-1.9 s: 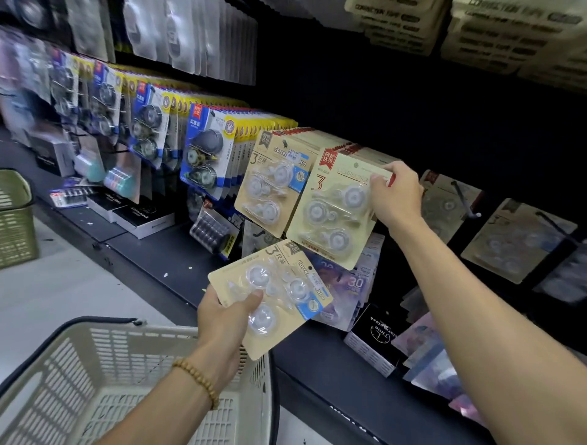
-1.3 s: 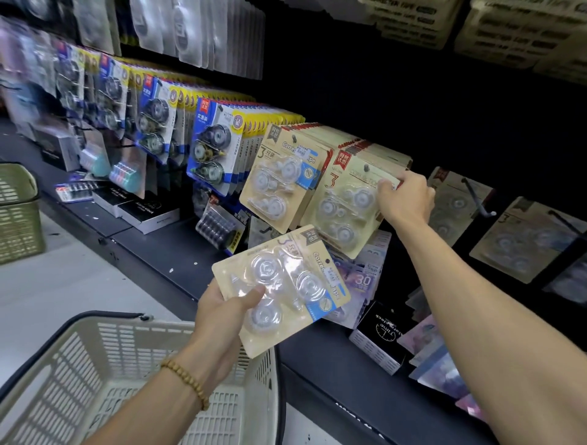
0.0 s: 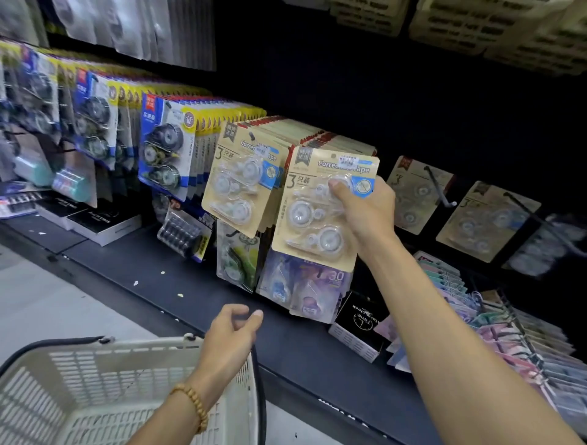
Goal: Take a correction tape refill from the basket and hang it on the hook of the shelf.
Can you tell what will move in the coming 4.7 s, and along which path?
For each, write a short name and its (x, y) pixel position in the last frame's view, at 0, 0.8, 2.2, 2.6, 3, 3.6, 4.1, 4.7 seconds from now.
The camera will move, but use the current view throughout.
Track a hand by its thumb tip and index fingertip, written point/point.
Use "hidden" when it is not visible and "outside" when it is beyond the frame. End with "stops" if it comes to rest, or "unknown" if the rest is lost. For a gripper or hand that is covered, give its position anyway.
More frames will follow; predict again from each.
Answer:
tan correction tape pack with blue label: (324, 207) (324, 205) hidden hidden hidden hidden hidden (313, 181)
pale yellow correction tape pack: hidden hidden outside outside outside outside outside (520, 407)
left hand: (260, 309)/(254, 309) (264, 329)/(259, 330) outside outside outside outside outside (489, 427)/(506, 434)
right hand: (330, 182)/(342, 176) (330, 187)/(339, 190) outside outside outside outside outside outside

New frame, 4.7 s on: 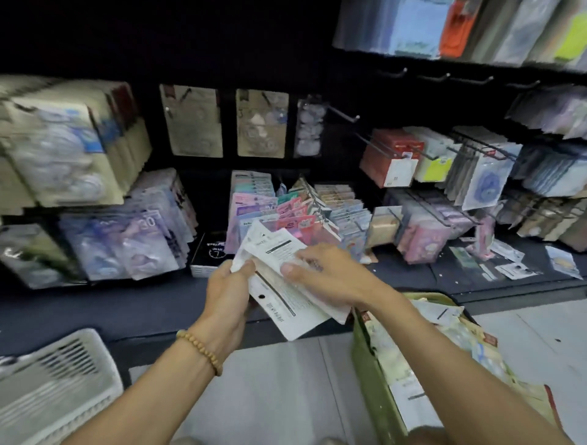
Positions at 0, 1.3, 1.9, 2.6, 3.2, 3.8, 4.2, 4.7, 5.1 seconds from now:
pale yellow correction tape pack: (303, 271) (64, 168) (46, 155) (6, 159) (6, 159) hidden hidden hidden hidden
pale yellow correction tape pack: (286, 303) (74, 325) (60, 334) (66, 301) (87, 268) (43, 163) (48, 163) (38, 162) (38, 162)
pale yellow correction tape pack: (254, 240) (29, 261) (18, 265) (2, 267) (26, 285) outside outside (3, 302) (133, 227)
left hand: (252, 266)/(262, 263) (10, 283)/(29, 288) (7, 285)/(20, 295) (19, 287)/(35, 282) outside/(16, 287) outside outside outside (149, 302)/(138, 233)
right hand: (274, 268)/(291, 268) (100, 144)/(95, 153) (87, 134)/(81, 144) (10, 357)/(57, 289) (107, 259)/(94, 275) (63, 125)/(48, 128) (87, 135)/(75, 144) (32, 255)/(45, 253) (157, 212)/(158, 209)

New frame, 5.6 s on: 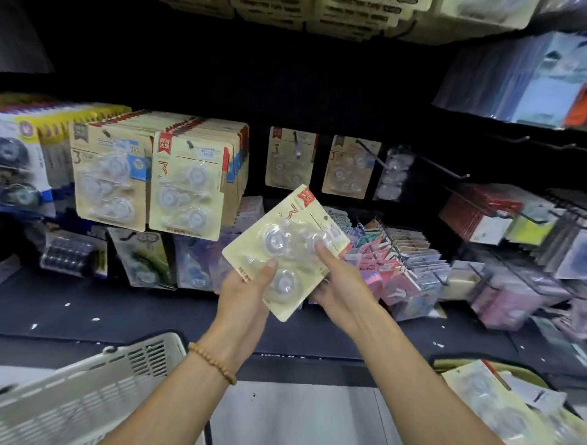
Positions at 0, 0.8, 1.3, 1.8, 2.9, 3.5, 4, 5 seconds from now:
pale yellow correction tape pack: (287, 250) (299, 209) (294, 187) (267, 179) stops
pale yellow correction tape pack: hidden hidden hidden hidden (526, 389) outside (563, 333) (290, 186)
pale yellow correction tape pack: hidden hidden hidden (500, 406) (522, 421) (519, 369) (447, 342) (265, 306)
left hand: (276, 259)/(276, 244) (255, 266)/(256, 262) (269, 279)/(271, 276) (379, 344)/(382, 345) (523, 432)/(518, 399) (522, 354)/(505, 347) (441, 304)/(429, 299) (256, 273)/(248, 262)
right hand: (310, 243)/(302, 249) (310, 173)/(310, 176) (310, 177)/(310, 190) (474, 308)/(468, 310) (551, 399)/(551, 410) outside outside (302, 153)/(298, 157)

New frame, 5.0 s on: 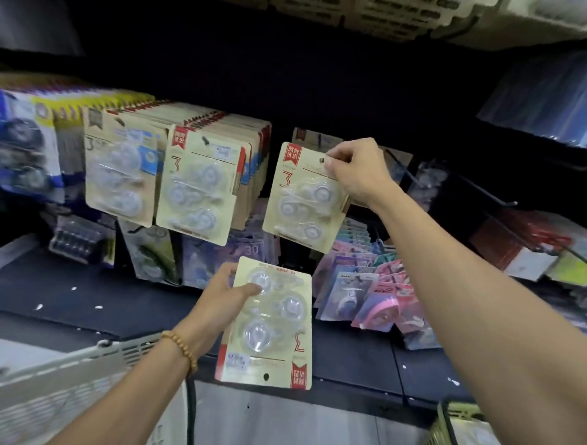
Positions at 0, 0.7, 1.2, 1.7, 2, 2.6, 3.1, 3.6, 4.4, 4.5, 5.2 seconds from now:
pale yellow correction tape pack: (267, 323) (312, 285) (340, 290) (316, 240) (313, 210) (310, 201) (297, 190) stops
left hand: (260, 286)/(254, 274) (291, 275)/(288, 258) (321, 302)/(320, 284) (299, 271)/(295, 269) (277, 285)/(279, 287) (283, 294)/(283, 291) (316, 307)/(319, 310) (454, 426)/(453, 426) outside outside outside
right hand: (325, 160)/(320, 165) (343, 308)/(342, 301) (370, 269)/(364, 237) (364, 223)/(356, 221) (345, 168)/(336, 170) (345, 173)/(338, 185) (388, 245)/(382, 249) outside outside outside outside

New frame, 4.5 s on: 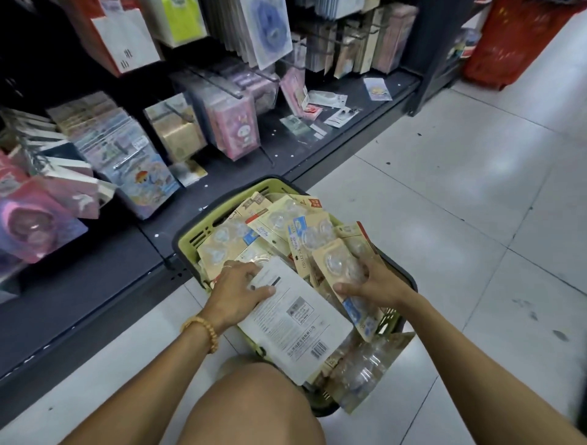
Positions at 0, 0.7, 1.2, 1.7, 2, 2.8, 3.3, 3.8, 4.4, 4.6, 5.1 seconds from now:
tan correction tape pack with blue label: (348, 286) (377, 251) (384, 233) (384, 212) (341, 179) hidden hidden hidden hidden hidden hidden
tan correction tape pack with blue label: (293, 318) (298, 251) (304, 275) (279, 270) (212, 269) outside outside outside outside outside outside
tan correction tape pack with blue label: (312, 237) (324, 225) (322, 226) (302, 213) (227, 193) outside outside outside outside outside outside
pale yellow correction tape pack: (278, 218) (302, 202) (291, 204) (265, 184) (168, 174) outside outside outside outside outside outside
left hand: (274, 289)/(265, 277) (297, 213)/(280, 220) (299, 238)/(277, 210) (263, 232)/(255, 225) (182, 233)/(177, 225) outside outside outside outside outside outside
right hand: (330, 292)/(342, 257) (380, 235)/(391, 232) (387, 217)/(395, 219) (397, 196)/(400, 199) (363, 164)/(366, 166) outside outside outside outside outside outside

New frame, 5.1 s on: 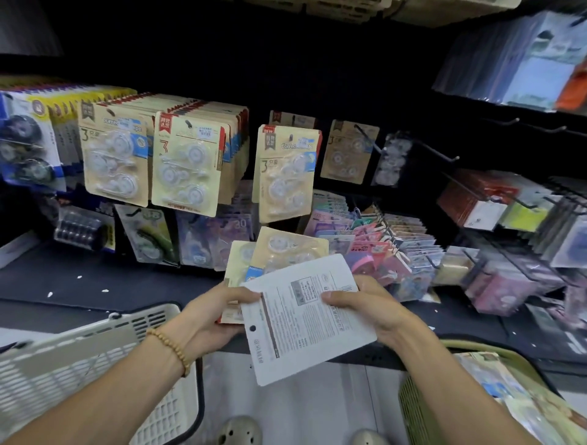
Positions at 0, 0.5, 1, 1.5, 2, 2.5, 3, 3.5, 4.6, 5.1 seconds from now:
tan correction tape pack with blue label: (307, 317) (313, 313) (287, 260) (299, 241) (296, 178) (288, 169) (288, 169) (288, 169) hidden hidden
tan correction tape pack with blue label: (284, 252) (278, 255) (246, 261) (245, 240) (255, 242) (263, 280) (307, 253) (293, 278) (294, 181) (289, 170)
pale yellow correction tape pack: (238, 266) (238, 264) (251, 303) (270, 299) (255, 296) (232, 325) (255, 238) (252, 228) (241, 266) (248, 257)
left hand: (262, 301)/(264, 279) (261, 286)/(265, 277) (259, 276)/(266, 267) (260, 261)/(265, 250) (244, 265)/(247, 256) (235, 289)/(245, 282) (242, 235)/(257, 240) (269, 253)/(270, 241) (231, 260)/(232, 253) (236, 253)/(237, 247)
right hand: (323, 300)/(317, 293) (330, 297)/(326, 290) (275, 315)/(285, 259) (301, 241)/(308, 233) (304, 163)/(317, 159) (306, 197)/(330, 202) (313, 240)/(333, 235) (290, 255)/(305, 245) (301, 159)/(311, 157) (305, 194)/(307, 208)

